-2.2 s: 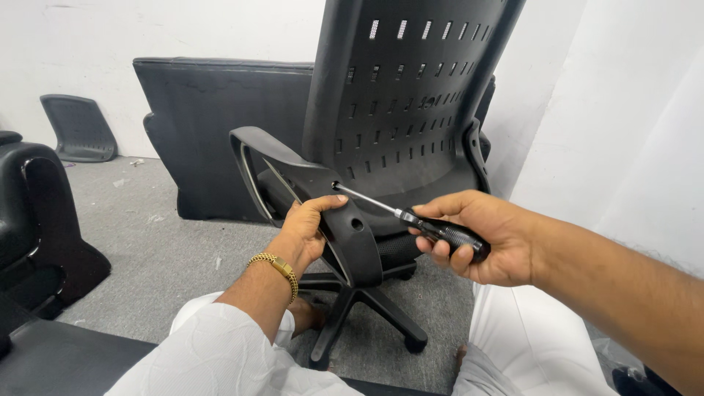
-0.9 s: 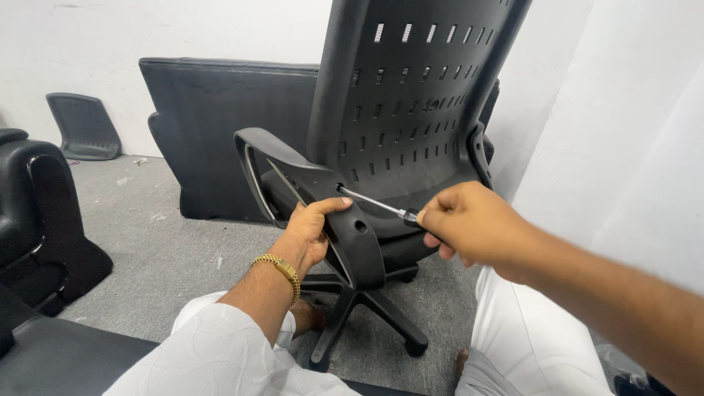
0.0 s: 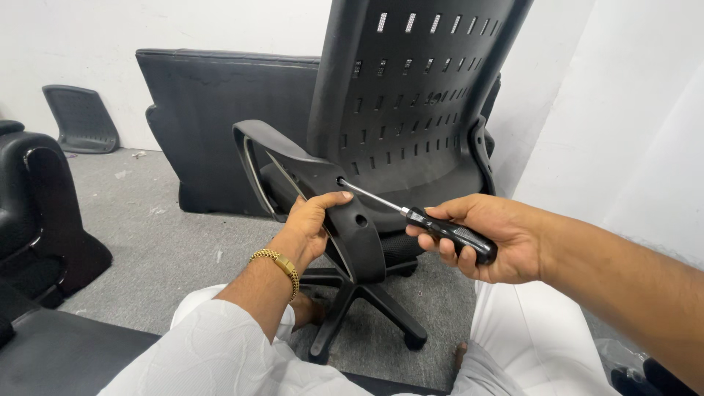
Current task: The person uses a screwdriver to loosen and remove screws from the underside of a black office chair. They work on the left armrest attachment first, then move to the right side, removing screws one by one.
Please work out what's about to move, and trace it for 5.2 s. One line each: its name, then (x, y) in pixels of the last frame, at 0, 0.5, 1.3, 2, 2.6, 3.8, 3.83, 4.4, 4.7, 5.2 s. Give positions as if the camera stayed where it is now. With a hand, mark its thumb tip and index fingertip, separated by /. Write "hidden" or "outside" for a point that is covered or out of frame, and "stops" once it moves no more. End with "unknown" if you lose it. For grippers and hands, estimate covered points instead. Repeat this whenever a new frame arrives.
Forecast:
black-handled screwdriver: (417, 218) (419, 207) (420, 222) (407, 222) (412, 217) (421, 220) (421, 219) (424, 207) (421, 202) (419, 212)
right hand: (432, 209)/(419, 231) (429, 216)/(433, 208) (423, 231)/(428, 231) (413, 235)/(417, 232) (428, 210)/(419, 229) (430, 241)/(425, 212) (433, 240)/(427, 212) (438, 225)/(427, 199) (437, 220)/(434, 201) (428, 228)/(435, 222)

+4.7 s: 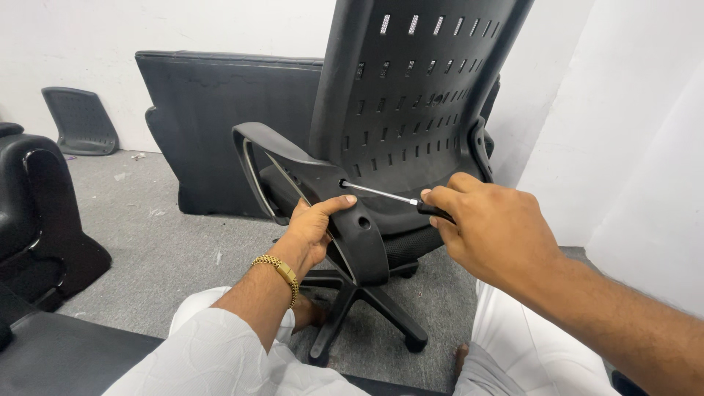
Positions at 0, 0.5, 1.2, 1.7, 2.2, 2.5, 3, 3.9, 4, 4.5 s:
black-handled screwdriver: (422, 206) (421, 215) (418, 217) (416, 220) (422, 263) (423, 275) (430, 246) (420, 213) (418, 208) (419, 217)
left hand: (352, 200)/(330, 191) (351, 199)/(329, 188) (351, 200)/(328, 190) (350, 201)/(327, 190) (338, 186)/(333, 183) (336, 185)/(334, 184) (336, 189)/(330, 180) (340, 187)/(328, 179) stops
right hand: (438, 223)/(436, 204) (430, 232)/(436, 226) (438, 233)/(448, 242) (433, 238)/(442, 237) (437, 263)/(427, 284) (436, 283)/(440, 311) (445, 275)/(448, 260) (433, 228)/(428, 208) (434, 223)/(431, 207) (426, 230)/(432, 223)

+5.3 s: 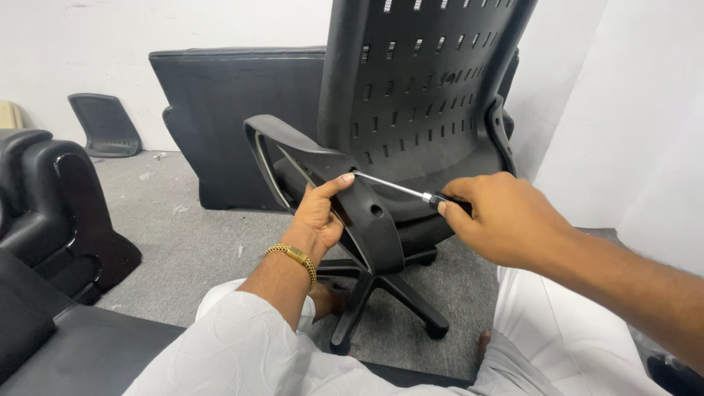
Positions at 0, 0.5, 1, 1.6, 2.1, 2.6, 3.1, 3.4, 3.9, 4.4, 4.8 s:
black-handled screwdriver: (436, 201) (433, 200) (432, 209) (426, 213) (424, 215) (427, 204) (425, 207) (429, 210) (424, 209) (433, 219) (437, 212)
right hand: (448, 209)/(454, 210) (449, 207)/(459, 210) (434, 219)/(441, 226) (432, 220)/(440, 233) (430, 212)/(431, 229) (434, 192)/(424, 219) (430, 208)/(440, 225) (435, 200)/(438, 218) (425, 201)/(419, 221) (438, 244)/(436, 218) (439, 228)/(442, 206)

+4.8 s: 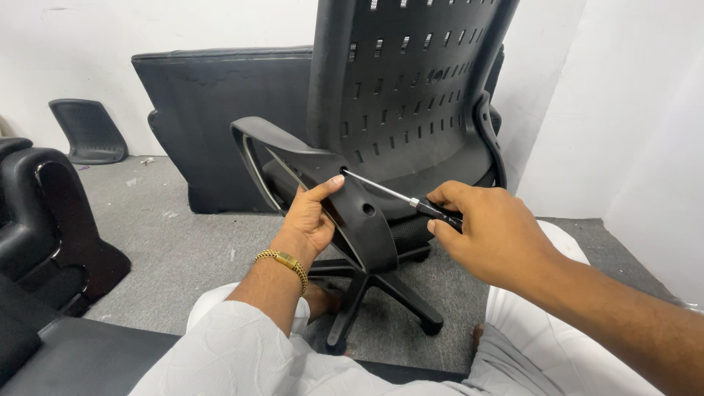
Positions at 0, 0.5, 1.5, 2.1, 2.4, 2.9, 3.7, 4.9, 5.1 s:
black-handled screwdriver: (425, 207) (422, 204) (418, 199) (421, 201) (415, 201) (443, 215) (447, 252) (439, 256) (433, 253)
left hand: (343, 180)/(327, 168) (344, 181)/(326, 168) (344, 182)/(323, 173) (343, 180)/(326, 170) (343, 181)/(323, 171) (337, 176)/(338, 184) (338, 179)/(344, 193) (338, 180)/(339, 193) (339, 181)/(338, 196)
right hand: (426, 223)/(429, 201) (428, 219)/(430, 198) (421, 206)/(424, 214) (438, 216)/(443, 211) (416, 198)/(421, 217) (454, 218)/(450, 234) (461, 264)/(456, 264) (449, 257)/(449, 272) (453, 252)/(456, 265)

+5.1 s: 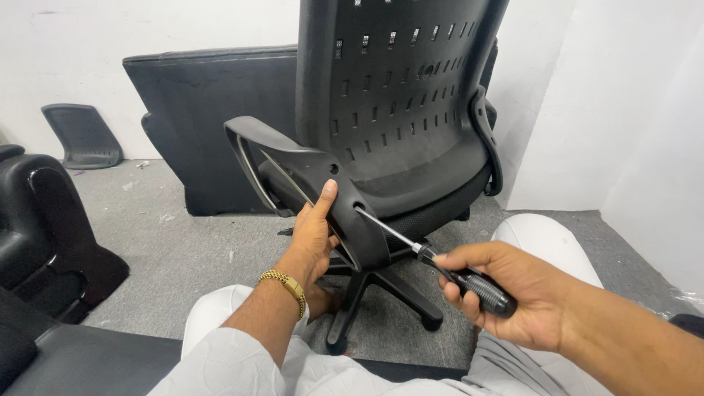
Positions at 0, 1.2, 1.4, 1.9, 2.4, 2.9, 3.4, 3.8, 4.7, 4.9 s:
left hand: (332, 184)/(332, 198) (355, 206)/(343, 204) stops
right hand: (447, 254)/(450, 266) (437, 265)/(443, 275) (437, 266)/(444, 277) (440, 256)/(458, 276) (429, 264)/(437, 273) (441, 254)/(429, 277) (446, 254)/(430, 264) (434, 261)/(433, 274) (452, 262)/(440, 273) (452, 260)/(439, 276)

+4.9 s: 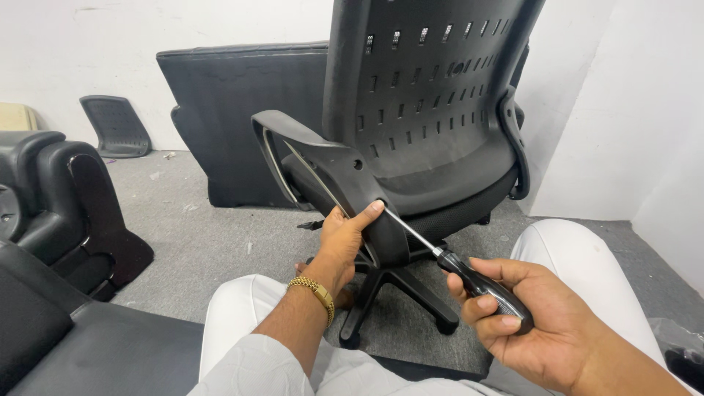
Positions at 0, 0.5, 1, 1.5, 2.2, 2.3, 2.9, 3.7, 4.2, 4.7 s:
black-handled screwdriver: (448, 260) (451, 258) (450, 252) (451, 255) (450, 256) (448, 262) (454, 268) (467, 249) (461, 247) (453, 255)
left hand: (381, 205)/(371, 201) (380, 209)/(370, 204) (380, 206)/(371, 201) (381, 209)/(372, 203) (360, 191)/(371, 203) (353, 184)/(371, 201) (353, 170)/(369, 187) (361, 174)/(357, 185) stops
right hand: (481, 265)/(466, 280) (459, 273)/(465, 261) (489, 251)/(466, 270) (467, 274)/(470, 264) (483, 262)/(478, 275) (468, 287)/(470, 278) (492, 278)/(467, 273) (476, 266)/(486, 243) (487, 246)/(472, 254) (461, 272)/(462, 264)

